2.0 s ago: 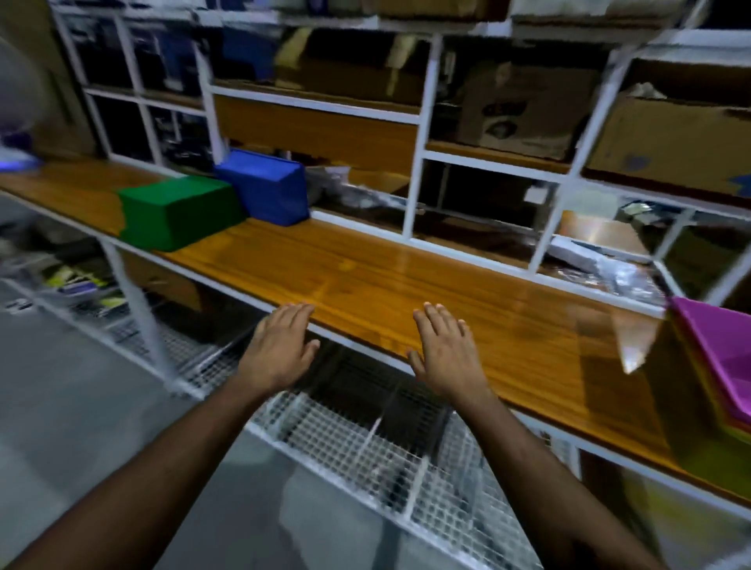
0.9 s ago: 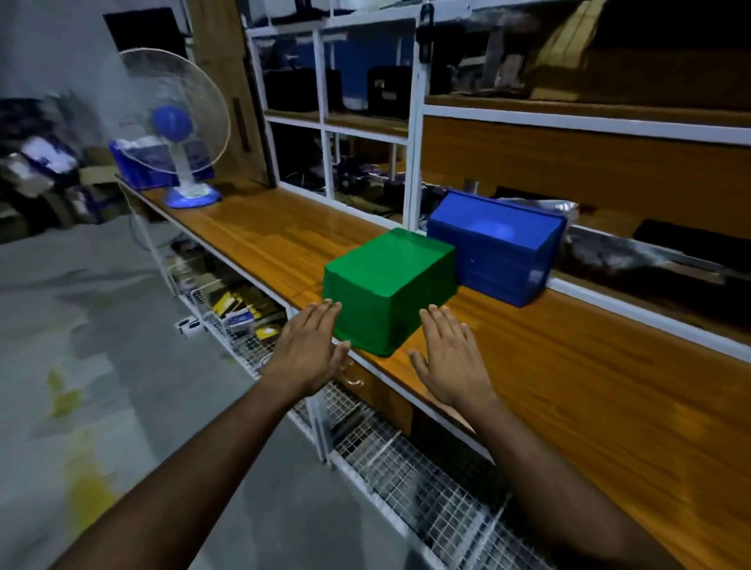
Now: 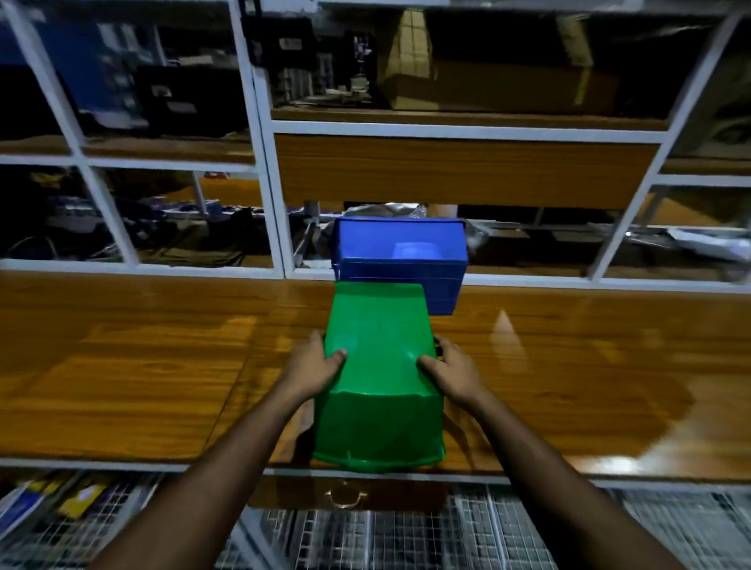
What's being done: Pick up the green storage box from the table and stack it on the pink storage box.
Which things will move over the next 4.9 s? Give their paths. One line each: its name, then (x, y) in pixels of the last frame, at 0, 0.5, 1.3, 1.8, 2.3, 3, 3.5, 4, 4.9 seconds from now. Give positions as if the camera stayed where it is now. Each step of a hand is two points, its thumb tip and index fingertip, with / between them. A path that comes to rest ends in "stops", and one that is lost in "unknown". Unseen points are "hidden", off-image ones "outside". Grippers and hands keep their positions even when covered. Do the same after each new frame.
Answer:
green storage box: (379, 374) (461, 379) (459, 366) (451, 371) (413, 367) (462, 397) outside outside outside
left hand: (344, 349)/(329, 337) (428, 370)/(408, 351) (431, 341)/(425, 317) (449, 346)/(444, 322) (361, 317)/(377, 327) (401, 367)/(417, 357) (717, 473)/(740, 463) outside outside
right hand: (416, 356)/(427, 340) (493, 348)/(502, 328) (501, 330)/(502, 313) (478, 326)/(475, 307) (482, 362)/(484, 345) (553, 401)/(536, 393) outside outside unknown

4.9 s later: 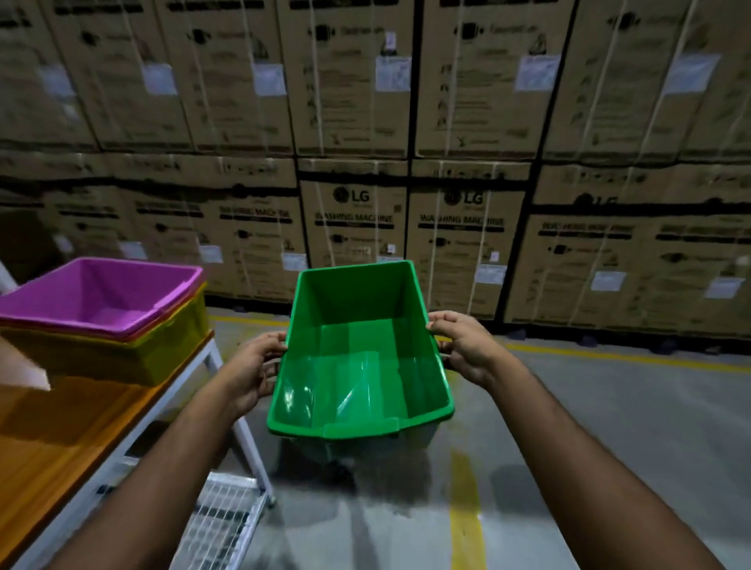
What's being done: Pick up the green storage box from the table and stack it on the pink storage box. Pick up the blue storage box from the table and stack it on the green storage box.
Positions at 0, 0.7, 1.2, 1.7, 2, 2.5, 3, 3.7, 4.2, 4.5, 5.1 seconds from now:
green storage box: (361, 357) (213, 238) (112, 238) (109, 267) (111, 285) (120, 294) (88, 300) stops
left hand: (284, 350)/(299, 338) (128, 231)/(138, 219) (15, 236)/(24, 223) (28, 271)/(36, 257) (48, 301)/(54, 293) (58, 313)/(53, 309) (60, 327)/(20, 321) unknown
right hand: (427, 330)/(418, 323) (260, 198)/(248, 196) (144, 194)/(132, 198) (135, 225)/(123, 230) (142, 247)/(133, 252) (151, 253)/(144, 260) (117, 261)/(95, 250) outside unknown

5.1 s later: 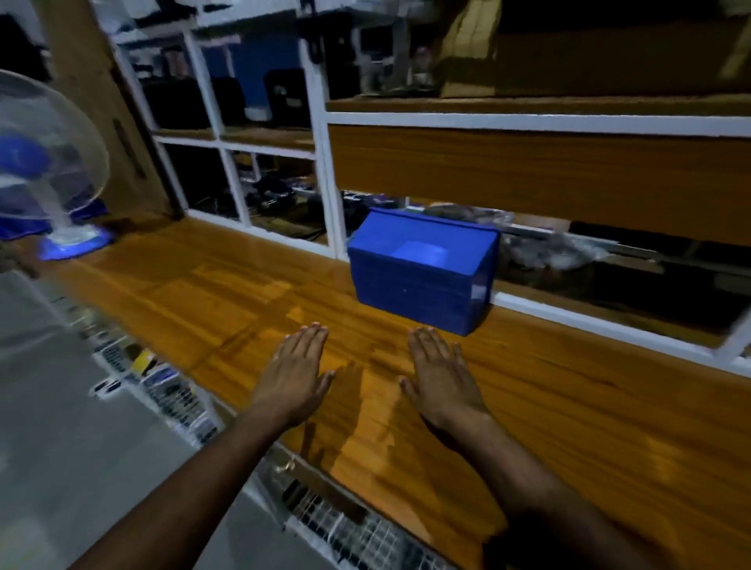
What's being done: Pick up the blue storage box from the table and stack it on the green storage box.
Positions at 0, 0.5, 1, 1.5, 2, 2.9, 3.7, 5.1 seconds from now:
blue storage box: (422, 269) (429, 270) (420, 287) (411, 309) (407, 324) (447, 381) outside hidden
left hand: (335, 366)/(323, 322) (369, 287)/(376, 252) (369, 266)/(372, 231) (365, 305)/(373, 297) (381, 315)/(382, 324) (356, 312)/(373, 308) outside unknown
right hand: (402, 372)/(413, 325) (419, 290)/(432, 251) (400, 285)/(413, 273) (410, 319)/(420, 305) (418, 329)/(437, 324) (475, 364)/(468, 362) unknown

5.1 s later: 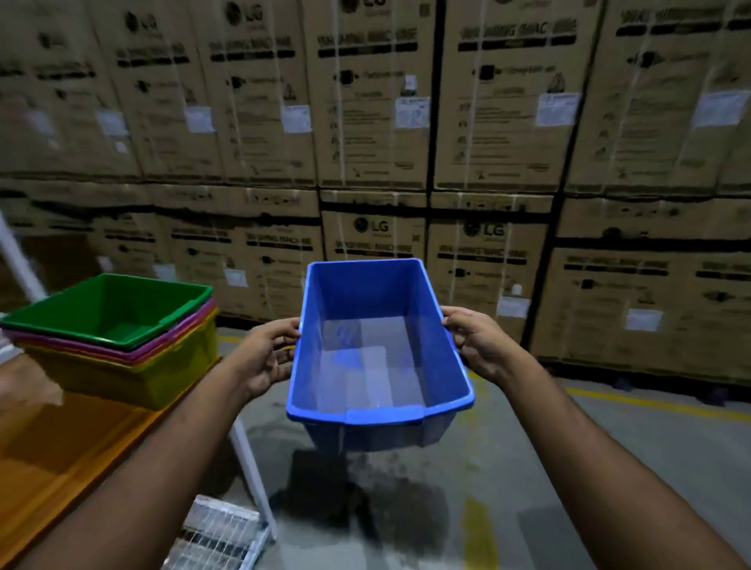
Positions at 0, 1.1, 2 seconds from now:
blue storage box: (373, 355) (125, 254) (130, 304)
left hand: (299, 334)/(312, 324) (29, 245)/(35, 241) (64, 321)/(70, 318)
right hand: (439, 324)/(426, 312) (155, 212)/(141, 213) (160, 274)/(147, 276)

